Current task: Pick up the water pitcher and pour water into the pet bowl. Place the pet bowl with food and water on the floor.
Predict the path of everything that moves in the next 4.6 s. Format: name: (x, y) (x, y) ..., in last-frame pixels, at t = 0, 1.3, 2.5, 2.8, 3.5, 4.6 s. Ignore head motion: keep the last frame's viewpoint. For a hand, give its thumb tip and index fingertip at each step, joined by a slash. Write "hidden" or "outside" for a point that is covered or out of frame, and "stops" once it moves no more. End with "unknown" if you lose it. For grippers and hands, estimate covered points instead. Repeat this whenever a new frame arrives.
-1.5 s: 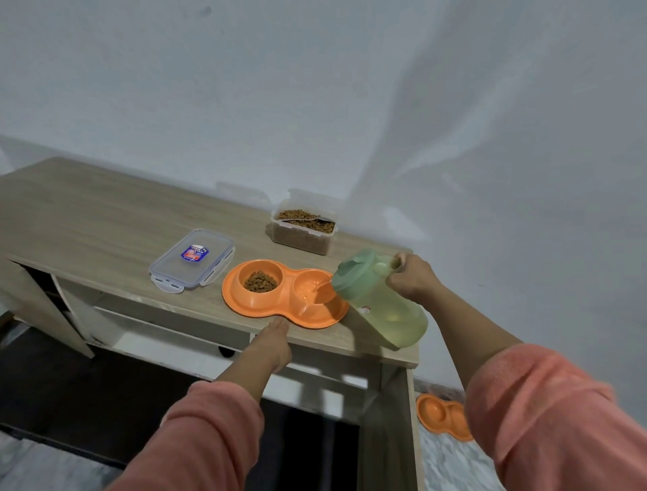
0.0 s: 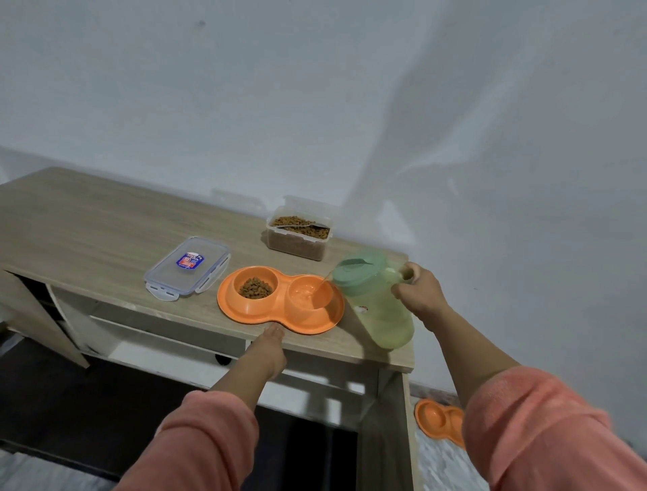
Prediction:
orange double pet bowl: (281, 300) (281, 300) (296, 358) (358, 413) outside (642, 442)
left hand: (270, 350)/(277, 319) (224, 314)/(220, 319) (245, 335)/(241, 330) (291, 368)/(288, 359) outside (560, 448)/(563, 455)
right hand: (398, 290)/(398, 283) (333, 334)/(337, 344) (322, 427)/(323, 425) outside outside outside

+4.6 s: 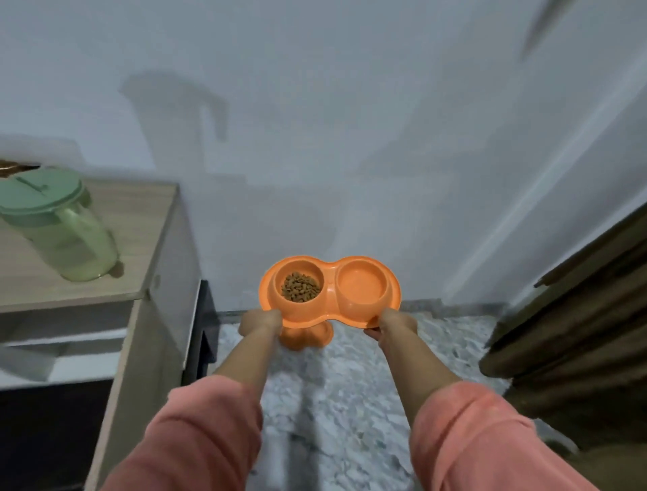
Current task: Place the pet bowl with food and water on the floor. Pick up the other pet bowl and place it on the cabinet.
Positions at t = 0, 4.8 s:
orange double pet bowl: (330, 292) (252, 338)
right hand: (376, 321)/(375, 317) (317, 346)/(318, 345)

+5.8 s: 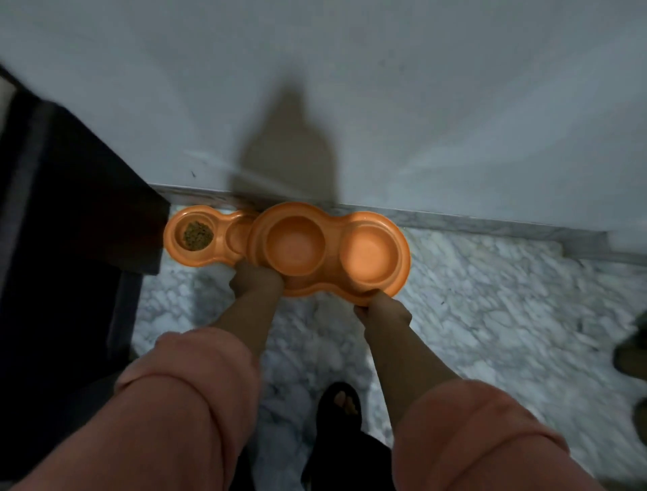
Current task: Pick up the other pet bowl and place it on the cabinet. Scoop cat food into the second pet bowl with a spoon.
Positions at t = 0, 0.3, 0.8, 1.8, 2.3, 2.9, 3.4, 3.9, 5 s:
orange double pet bowl: (330, 253) (354, 261) hidden hidden hidden hidden hidden hidden hidden
left hand: (257, 269)/(250, 268) (178, 289)/(185, 285) unknown
right hand: (363, 301)/(379, 302) (421, 367)/(429, 369) unknown

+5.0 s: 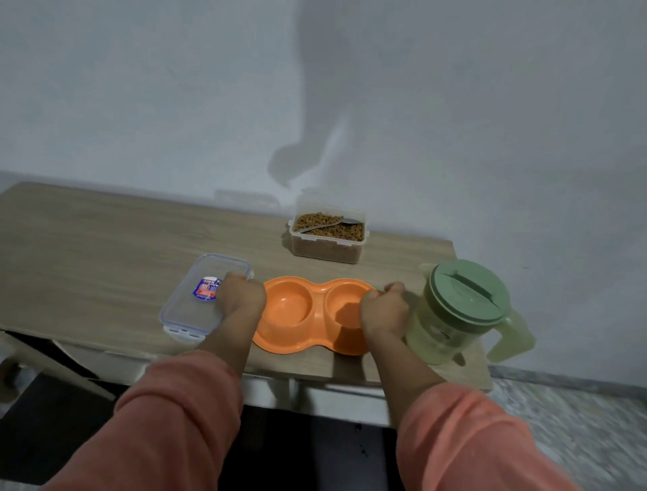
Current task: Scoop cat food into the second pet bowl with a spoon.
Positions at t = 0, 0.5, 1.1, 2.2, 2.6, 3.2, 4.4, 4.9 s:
clear cat food container: (329, 236) (330, 235) (326, 238) (284, 260) (286, 264) (289, 261) (224, 277) (206, 283)
metal spoon: (330, 225) (330, 225) (330, 225) (286, 255) (279, 262) (333, 210) (292, 250) (314, 252)
left hand: (246, 284)/(241, 281) (279, 216)/(287, 238) (279, 206)/(291, 232) (252, 237)/(248, 235) (248, 241)/(250, 238) (237, 245)/(229, 239) (174, 280)/(164, 283) (169, 300)/(143, 302)
right hand: (380, 292)/(389, 289) (350, 240)/(347, 250) (346, 244)/(349, 244) (308, 236)/(293, 227) (287, 243)/(276, 243) (335, 191)/(330, 201) (317, 244)/(304, 249) (339, 246)/(326, 251)

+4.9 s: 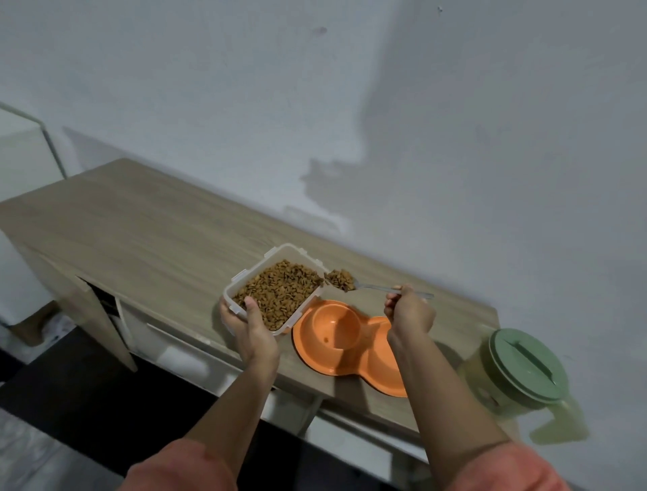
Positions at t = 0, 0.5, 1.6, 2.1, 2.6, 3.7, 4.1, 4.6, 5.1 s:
clear cat food container: (276, 290) (280, 296) (287, 298) (289, 296) (279, 295) (294, 293) (291, 294) (277, 295) (279, 292)
metal spoon: (378, 288) (375, 294) (350, 288) (356, 288) (381, 307) (354, 290) (352, 292) (387, 302) (359, 283)
left hand: (249, 297)/(223, 293) (256, 299)/(226, 296) (257, 301)/(232, 292) (257, 301)/(234, 295) (252, 299)/(225, 296) (262, 288)/(237, 284) (257, 300)/(234, 290) (247, 302)/(222, 298) (247, 299)/(226, 294)
right hand: (405, 288)/(395, 290) (389, 284)/(380, 295) (372, 283)/(353, 292) (381, 287)/(368, 290) (404, 298)/(385, 308) (375, 282)/(353, 295) (379, 289)/(362, 292) (414, 299)/(392, 307) (363, 280)/(358, 278)

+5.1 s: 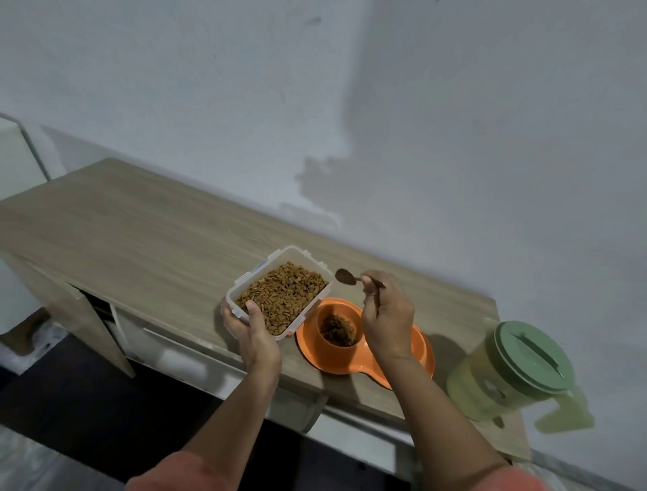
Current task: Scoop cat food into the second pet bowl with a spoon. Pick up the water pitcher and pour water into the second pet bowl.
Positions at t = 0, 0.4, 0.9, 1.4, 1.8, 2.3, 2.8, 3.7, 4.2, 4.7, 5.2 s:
green-lidded water pitcher: (513, 372) (513, 372) (513, 372) (513, 372) (513, 372) (513, 372) (513, 372) (513, 372) (513, 372) (508, 376) (489, 372)
clear cat food container: (281, 293) (281, 292) (270, 294) (302, 285) (359, 272) (386, 268) (385, 265) stops
metal spoon: (360, 279) (301, 274) (385, 259) stops
left hand: (249, 302)/(226, 296) (248, 299)/(227, 294) (236, 297)/(221, 289) (259, 270)/(259, 266) (347, 263)/(324, 244) (363, 247)/(360, 237) (360, 245)/(359, 241) (366, 283)/(365, 274) (368, 397)/(361, 377) (356, 404)/(346, 372) (351, 414)/(345, 371)
right hand: (368, 278)/(362, 276) (293, 297)/(287, 280) (295, 296)/(290, 269) (347, 284)/(340, 293) (400, 291)/(387, 299) (417, 281)/(413, 290) (413, 276)/(410, 287) (457, 267)/(452, 268) (563, 379)/(575, 360) (553, 401)/(554, 398) (537, 361)/(533, 358)

